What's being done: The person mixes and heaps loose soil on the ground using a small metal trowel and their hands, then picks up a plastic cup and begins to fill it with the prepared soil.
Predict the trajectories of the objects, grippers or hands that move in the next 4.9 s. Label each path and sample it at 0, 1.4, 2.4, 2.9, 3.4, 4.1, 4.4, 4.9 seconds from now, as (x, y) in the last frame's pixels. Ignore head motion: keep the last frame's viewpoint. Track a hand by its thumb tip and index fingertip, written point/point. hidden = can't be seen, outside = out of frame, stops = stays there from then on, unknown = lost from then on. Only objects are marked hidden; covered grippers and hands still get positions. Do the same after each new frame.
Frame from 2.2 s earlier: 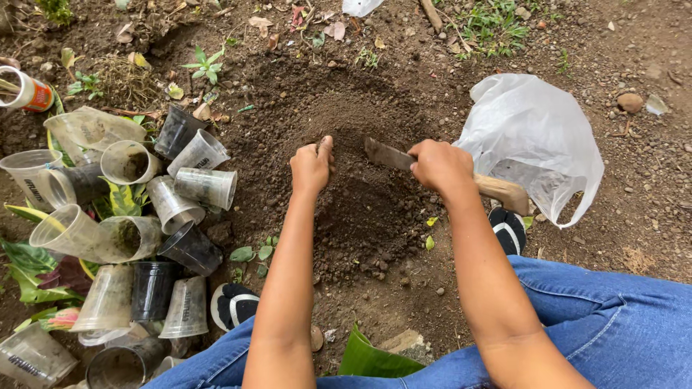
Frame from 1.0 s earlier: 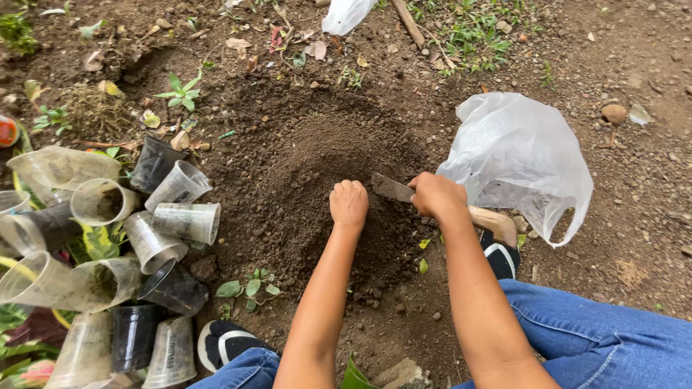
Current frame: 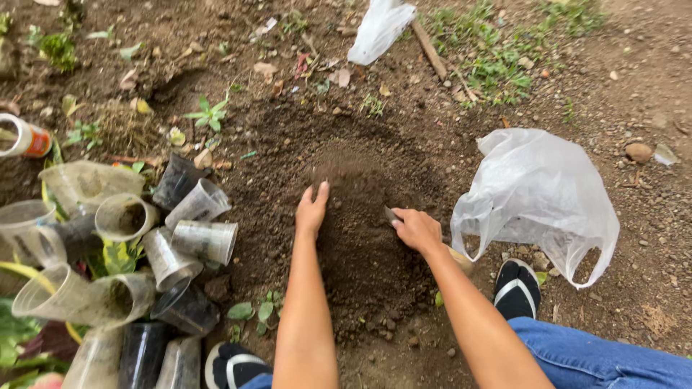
metal trowel with wooden handle: (426, 239) (466, 246) (441, 258) (439, 261) (441, 264) (444, 263) (443, 267) (425, 264)
left hand: (325, 185)/(307, 188) (331, 207)/(326, 197) (303, 233)/(296, 236) (295, 234)/(294, 226) (299, 194)/(297, 199) (329, 199)/(324, 203) (311, 225)/(308, 234) (367, 240)/(331, 215)
right hand: (394, 222)/(392, 209) (434, 243)/(431, 238) (409, 244)/(399, 236) (406, 246)/(397, 238) (407, 250)/(400, 239) (410, 250)/(399, 241) (410, 253)/(400, 244) (390, 249)/(388, 243)

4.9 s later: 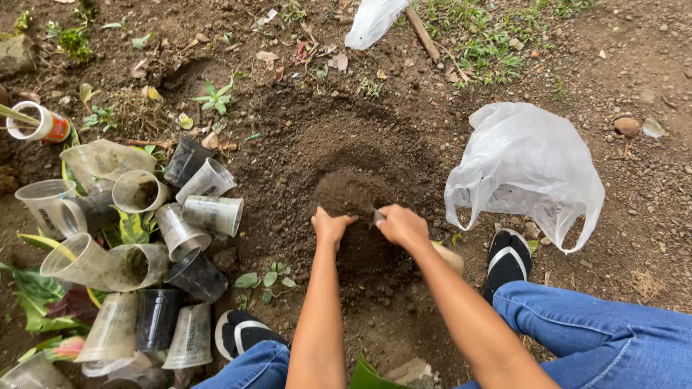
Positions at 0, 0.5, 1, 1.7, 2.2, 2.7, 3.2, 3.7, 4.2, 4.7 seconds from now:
metal trowel with wooden handle: (413, 236) (412, 216) (452, 218) (429, 232) (429, 228) (427, 229) (432, 226) (433, 175) (417, 203) (407, 168)
left hand: (359, 217)/(325, 197) (357, 165)/(338, 152) (315, 204)/(294, 191) (320, 191)/(309, 191) (353, 178)/(350, 179) (347, 215)/(341, 209) (327, 215)/(320, 206) (278, 160)/(268, 161) (319, 161)/(314, 163) (327, 151)/(325, 145)
right hand: (379, 223)/(378, 218) (376, 204)/(374, 192) (426, 207)/(422, 201) (402, 213)/(405, 206) (404, 212)/(406, 205) (402, 213)/(405, 212) (407, 210)/(408, 204) (412, 166)/(410, 164) (386, 187)/(386, 172) (385, 166)/(380, 153)

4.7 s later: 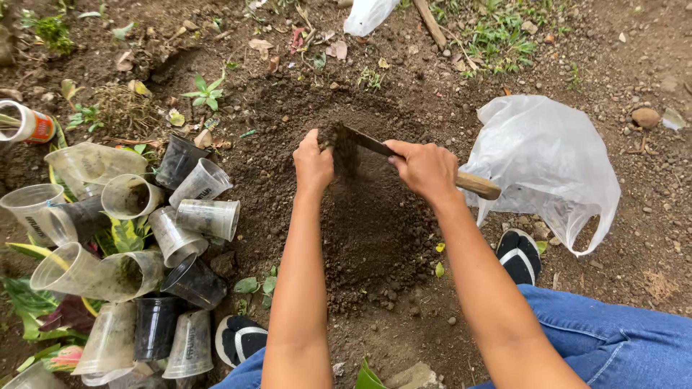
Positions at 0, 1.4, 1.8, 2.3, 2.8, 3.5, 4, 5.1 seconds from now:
metal trowel with wooden handle: (415, 161) (442, 236) (435, 233) (454, 205) (427, 252) (411, 267) (412, 197) (428, 203)
left hand: (329, 142)/(327, 135) (362, 232)/(305, 203) (349, 218)/(313, 191) (361, 209)/(324, 175) (369, 273)/(329, 233) (374, 218)/(339, 204) (348, 185)/(336, 167) (330, 187)/(323, 177)
right hand: (391, 158)/(386, 145) (414, 218)/(415, 211) (398, 217)/(397, 211) (424, 200)/(415, 189) (412, 236)/(417, 226) (396, 237)/(397, 232) (397, 193)/(391, 178) (414, 194)/(420, 177)

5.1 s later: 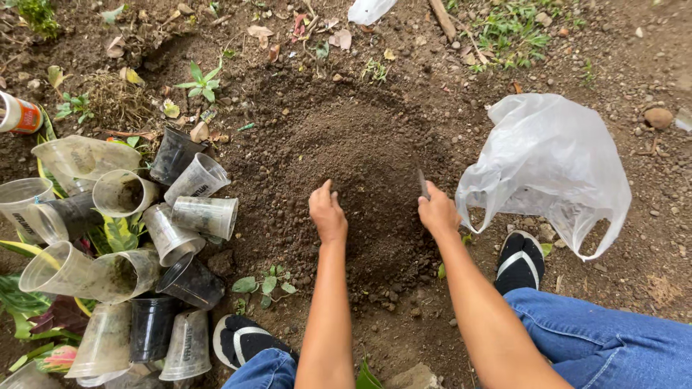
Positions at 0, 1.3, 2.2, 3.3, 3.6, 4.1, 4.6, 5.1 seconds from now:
metal trowel with wooden handle: (435, 207) (443, 218) (448, 222) (440, 218) (442, 218) (443, 211) (445, 207) (449, 154)
left hand: (335, 189)/(328, 179) (360, 204)/(356, 195) (360, 210)/(355, 207) (341, 212)/(331, 219) (337, 230)/(332, 230) (348, 139)/(352, 134) (320, 186)/(318, 182) (299, 138)/(289, 139)
right hand: (421, 198)/(427, 180) (420, 205)/(414, 198) (419, 204)/(413, 196) (413, 203)/(409, 198) (414, 200)/(410, 195) (412, 197)/(405, 189) (415, 194)/(407, 191) (424, 152)/(416, 140)

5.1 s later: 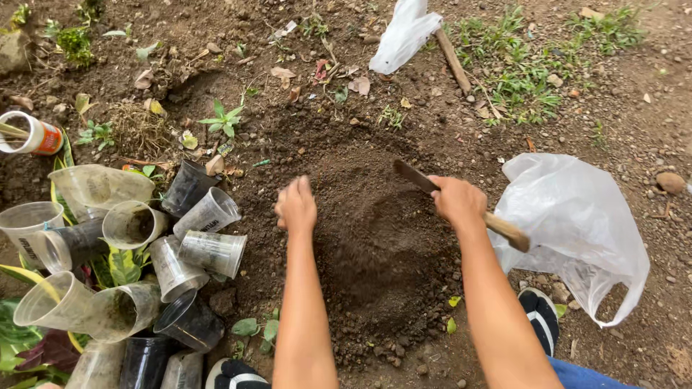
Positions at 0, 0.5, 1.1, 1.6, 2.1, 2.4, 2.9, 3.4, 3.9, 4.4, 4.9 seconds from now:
metal trowel with wooden handle: (460, 204) (440, 234) (453, 222) (456, 287) (456, 275) (481, 258) (440, 241) (452, 215) (457, 204) (430, 223) (450, 217)
heap of loose brown soil: (373, 243) (371, 242) (378, 260) (375, 253) (375, 256) (379, 258) (377, 251) (381, 248) (379, 252) (370, 247) (376, 247)
left hand: (309, 180)/(298, 179) (331, 185)/(330, 184) (346, 187)/(338, 191) (358, 251)/(313, 245) (362, 249)/(336, 230) (362, 227)/(349, 213) (372, 188)/(365, 171) (378, 176)/(377, 172) (344, 180)/(344, 165) (356, 191)/(355, 182) (328, 176)/(326, 180)
right hand: (435, 200)/(427, 187) (410, 217)/(405, 198) (422, 216)/(411, 199) (422, 268)/(422, 266) (416, 268)/(409, 254) (444, 250)/(429, 238) (417, 215)/(416, 203) (417, 210)/(411, 197) (427, 199)/(423, 182) (405, 214)/(400, 202) (419, 209)/(414, 194)

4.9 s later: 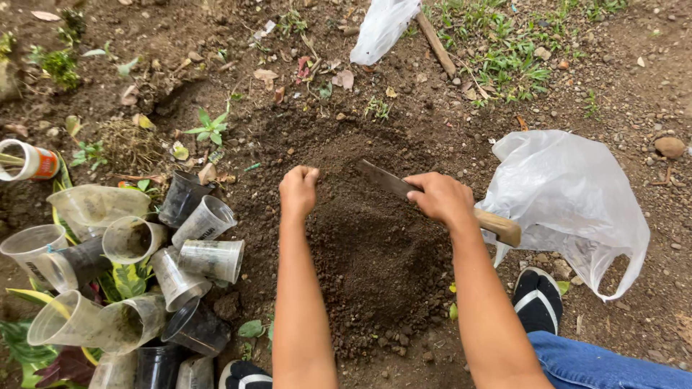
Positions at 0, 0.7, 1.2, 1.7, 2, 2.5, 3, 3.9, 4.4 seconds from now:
metal trowel with wooden handle: (439, 202) (453, 208) (476, 212) (429, 165) (420, 180) (399, 153) (399, 152) (432, 259) (433, 246)
heap of loose brown soil: (370, 238) (372, 241) (375, 241) (360, 242) (358, 231) (360, 239) (364, 237) (370, 237) (376, 263)
left hand: (317, 172)/(315, 176) (359, 204)/(353, 200) (346, 249)/(341, 248) (291, 182)/(282, 174) (301, 181)/(299, 179) (319, 169)/(319, 155) (336, 197)/(329, 191) (333, 221)/(318, 221) (356, 213)/(329, 187)
right hand: (407, 197)/(401, 183) (419, 200)/(414, 185) (438, 207)/(431, 194) (405, 162)/(400, 152) (387, 174)/(382, 163) (387, 168)/(378, 152) (379, 150)/(367, 143) (415, 238)/(417, 222) (413, 236)/(405, 218)

